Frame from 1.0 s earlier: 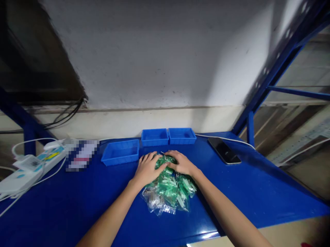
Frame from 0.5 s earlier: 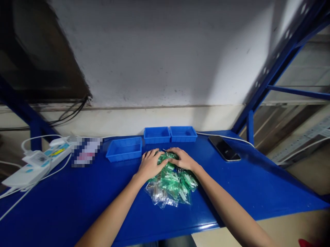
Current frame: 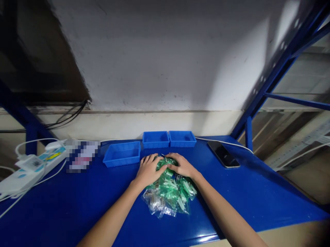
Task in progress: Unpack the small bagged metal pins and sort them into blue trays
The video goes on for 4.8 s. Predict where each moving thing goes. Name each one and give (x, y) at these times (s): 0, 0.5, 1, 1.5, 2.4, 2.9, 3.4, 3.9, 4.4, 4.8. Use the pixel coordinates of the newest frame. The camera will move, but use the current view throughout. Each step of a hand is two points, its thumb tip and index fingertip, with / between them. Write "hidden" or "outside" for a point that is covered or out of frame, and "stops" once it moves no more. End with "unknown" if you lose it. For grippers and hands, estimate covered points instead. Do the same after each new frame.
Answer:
left hand: (165, 165)/(163, 158) (165, 165)/(163, 158) (165, 165)/(163, 159) (165, 165)/(163, 158) (159, 161)/(160, 159) (158, 162)/(156, 161) (158, 161)/(162, 161) (161, 156)/(162, 161) (158, 159)/(165, 157) (158, 154)/(162, 159)
right hand: (167, 165)/(164, 156) (167, 165)/(164, 156) (166, 165)/(164, 156) (166, 165)/(164, 156) (166, 165)/(164, 156) (169, 166)/(164, 156) (171, 152)/(169, 160) (170, 157)/(165, 153) (168, 154)/(166, 160) (168, 160)/(161, 156)

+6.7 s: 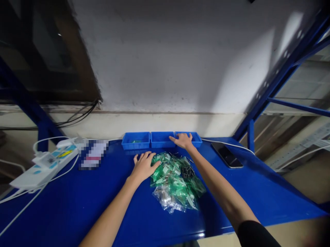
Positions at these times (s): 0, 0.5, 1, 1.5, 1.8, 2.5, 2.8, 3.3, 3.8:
small green bag of pins: hidden (151, 158) (151, 153) (168, 153) (162, 150) (138, 142) stops
small green bag of pins: hidden hidden hidden hidden hidden (155, 162) (150, 158) (166, 153) (158, 157)
left hand: (159, 161)/(157, 154) (151, 154)/(152, 149) (148, 148)/(148, 147) (166, 161)/(167, 162) (159, 153)/(161, 155) (154, 159)/(151, 156) (148, 159)/(147, 153) (159, 164)/(167, 161) (155, 157)/(156, 155)
right hand: (170, 137)/(175, 138) (179, 160)/(173, 157) unknown

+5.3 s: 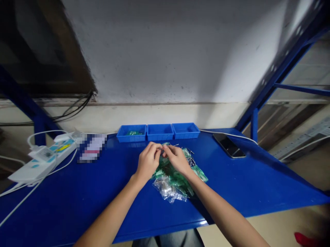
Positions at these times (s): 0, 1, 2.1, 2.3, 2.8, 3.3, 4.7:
small green bag of pins: (162, 149) (161, 149) (133, 133) (133, 133) (133, 133) (133, 133) hidden
small green bag of pins: hidden hidden (165, 149) (163, 150) (155, 145) (158, 144) (133, 133)
left hand: (158, 150)/(160, 148) (153, 140)/(160, 157) (159, 153)/(159, 152) (154, 152)/(156, 153) (152, 146)/(154, 146) (154, 147)/(158, 147) (153, 139)/(154, 140)
right hand: (164, 146)/(162, 155) (168, 154)/(161, 152) (170, 150)/(171, 147) (163, 151)/(167, 149) (159, 150)/(155, 145) (164, 147)/(161, 146) (173, 144)/(170, 143)

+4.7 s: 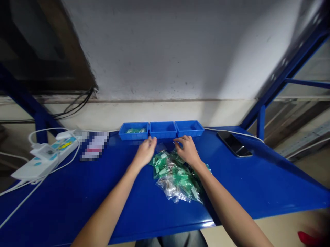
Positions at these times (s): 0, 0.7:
left hand: (156, 137)/(156, 138) (159, 148)/(162, 148)
right hand: (177, 143)/(173, 141) (168, 142)/(167, 151)

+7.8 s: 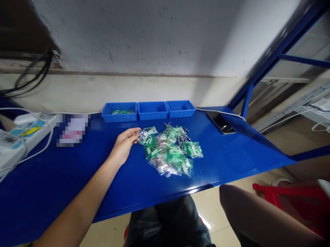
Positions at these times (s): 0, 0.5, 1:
small clear bag of pins: (144, 135) (144, 136) (145, 128)

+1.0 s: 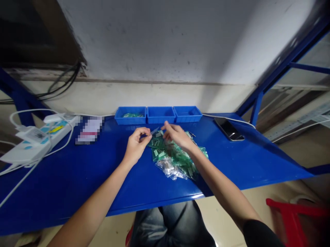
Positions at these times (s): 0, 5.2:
small clear bag of pins: (154, 131) (160, 113)
right hand: (165, 124)/(161, 129) (160, 139)/(160, 131)

